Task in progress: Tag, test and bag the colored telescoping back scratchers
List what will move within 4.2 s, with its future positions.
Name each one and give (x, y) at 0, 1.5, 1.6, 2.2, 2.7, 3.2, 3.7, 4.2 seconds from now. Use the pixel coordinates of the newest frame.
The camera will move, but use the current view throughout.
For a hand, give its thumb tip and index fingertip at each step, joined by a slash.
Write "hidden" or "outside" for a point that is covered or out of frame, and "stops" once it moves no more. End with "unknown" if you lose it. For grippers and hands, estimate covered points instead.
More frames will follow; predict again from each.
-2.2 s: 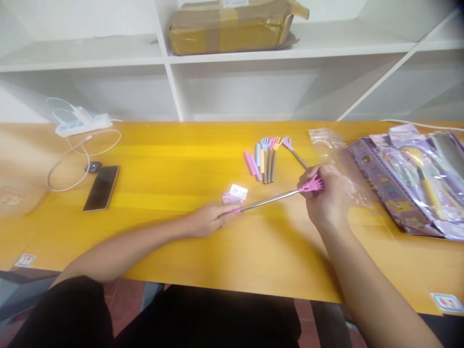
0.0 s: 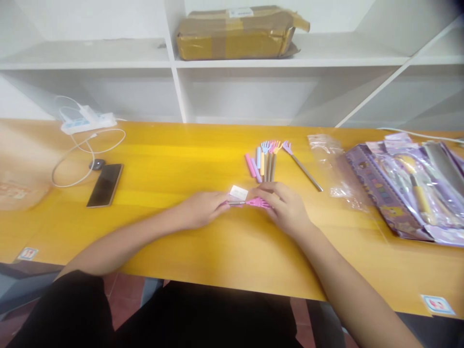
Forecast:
pink telescoping back scratcher: (238, 203) (277, 202) (272, 199) (277, 198) (280, 202) (251, 211) (231, 220) (227, 222)
left hand: (231, 206)/(232, 207) (168, 190)/(166, 187) (164, 189)/(160, 183) (161, 182)/(162, 177) (168, 191)/(175, 187) (189, 212)/(202, 205) (209, 222)/(220, 217) (205, 223)/(216, 218)
right hand: (259, 201)/(250, 191) (395, 214)/(399, 217) (377, 214)/(379, 215) unknown

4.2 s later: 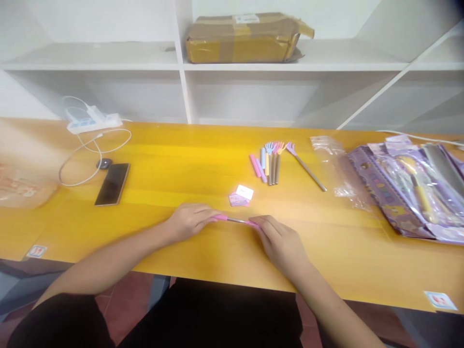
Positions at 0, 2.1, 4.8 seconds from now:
pink telescoping back scratcher: (235, 220) (312, 210) (263, 217)
left hand: (213, 221)/(224, 216) (186, 185)/(190, 183) (194, 216)/(194, 221)

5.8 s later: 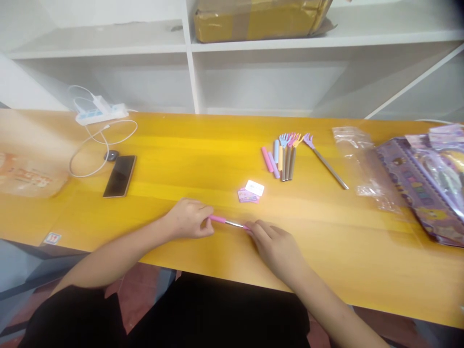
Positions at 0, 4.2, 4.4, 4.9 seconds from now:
pink telescoping back scratcher: (231, 223) (251, 208) (237, 206) (231, 208)
left hand: (206, 218)/(204, 221) (213, 197)/(205, 210) (212, 197)/(202, 211) (210, 200)/(197, 210)
right hand: (252, 230)/(248, 229) (306, 221)/(293, 211) (275, 218)/(265, 217) (255, 214)/(256, 218)

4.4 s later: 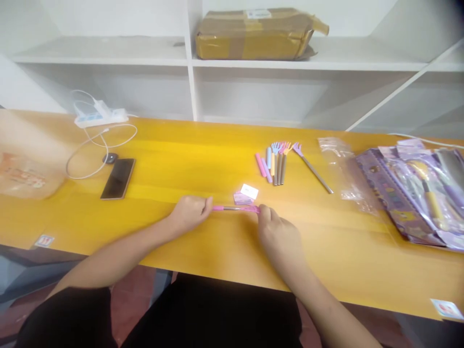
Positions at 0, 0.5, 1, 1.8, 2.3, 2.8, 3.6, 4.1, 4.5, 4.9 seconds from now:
pink telescoping back scratcher: (233, 209) (227, 211) (225, 210) (218, 197) (220, 197) (207, 172) (237, 199) (286, 183) (244, 203) (245, 201)
clear plastic sleeve bag: hidden hidden hidden (337, 168) (342, 170) (380, 139) (225, 219) (186, 176) (189, 176) (193, 173)
left hand: (210, 200)/(199, 214) (208, 202)/(195, 212) (211, 210)/(207, 211) (207, 201)/(205, 203) (208, 200)/(206, 201) (206, 190)/(212, 187) (233, 220)/(235, 229) (204, 176)/(210, 178) (194, 170)/(197, 178) (208, 180)/(204, 180)
right hand: (268, 220)/(259, 219) (250, 217)/(251, 221) (249, 215)/(252, 221) (348, 181)/(347, 179) (369, 177)/(367, 177) (367, 160)/(360, 153) (237, 201)/(229, 202) (284, 181)/(274, 201) (244, 204)/(246, 216) (248, 204)/(259, 220)

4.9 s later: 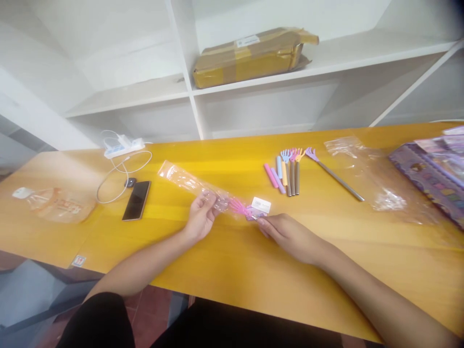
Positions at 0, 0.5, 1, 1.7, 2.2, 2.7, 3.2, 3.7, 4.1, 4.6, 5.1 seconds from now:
pink telescoping back scratcher: (255, 217) (254, 221) (253, 222) (246, 223) (227, 203) (222, 203) (224, 204) (229, 198) (228, 201) (225, 203) (229, 207)
clear plastic sleeve bag: (202, 190) (205, 193) (209, 195) (206, 189) (199, 182) (203, 189) (215, 190) (225, 188) (224, 198) (223, 204) (227, 203)
left hand: (215, 197)/(212, 196) (219, 199)/(220, 200) (225, 207)/(229, 205) (239, 224)/(237, 219) (224, 203)/(220, 199) (231, 210)/(225, 200) (241, 230)/(240, 206) (242, 241)/(247, 218) (235, 223)/(237, 219) (228, 210)/(232, 216) (240, 228)/(237, 219)
right hand: (258, 219)/(274, 237) (257, 223)/(274, 238) (255, 225)/(259, 240) (247, 224)/(258, 242) (252, 219)/(260, 233) (250, 224)/(254, 235) (245, 236)/(253, 237) (247, 236)/(245, 231) (247, 242)/(243, 229) (248, 241)/(245, 243) (250, 250)/(238, 253)

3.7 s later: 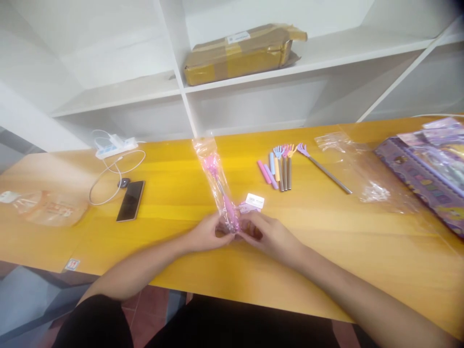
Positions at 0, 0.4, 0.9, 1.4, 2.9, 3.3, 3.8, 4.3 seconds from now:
pink telescoping back scratcher: (223, 195) (221, 198) (219, 200) (223, 204) (228, 206) (233, 210) (232, 215) (224, 227)
clear plastic sleeve bag: (218, 186) (218, 195) (217, 202) (220, 201) (224, 197) (230, 197) (231, 200) (223, 220)
left hand: (236, 237)/(241, 214) (229, 220)/(231, 216) (222, 207)/(226, 213) (234, 224)/(232, 216) (239, 246)/(243, 232) (240, 250)/(243, 235) (239, 254)/(244, 242) (221, 203)/(220, 208)
right hand: (241, 232)/(239, 227) (241, 238)/(237, 226) (241, 237)/(239, 238) (244, 245)/(233, 249) (234, 244)/(237, 246) (236, 245)/(235, 254) (240, 245)/(237, 259) (253, 213)/(252, 215)

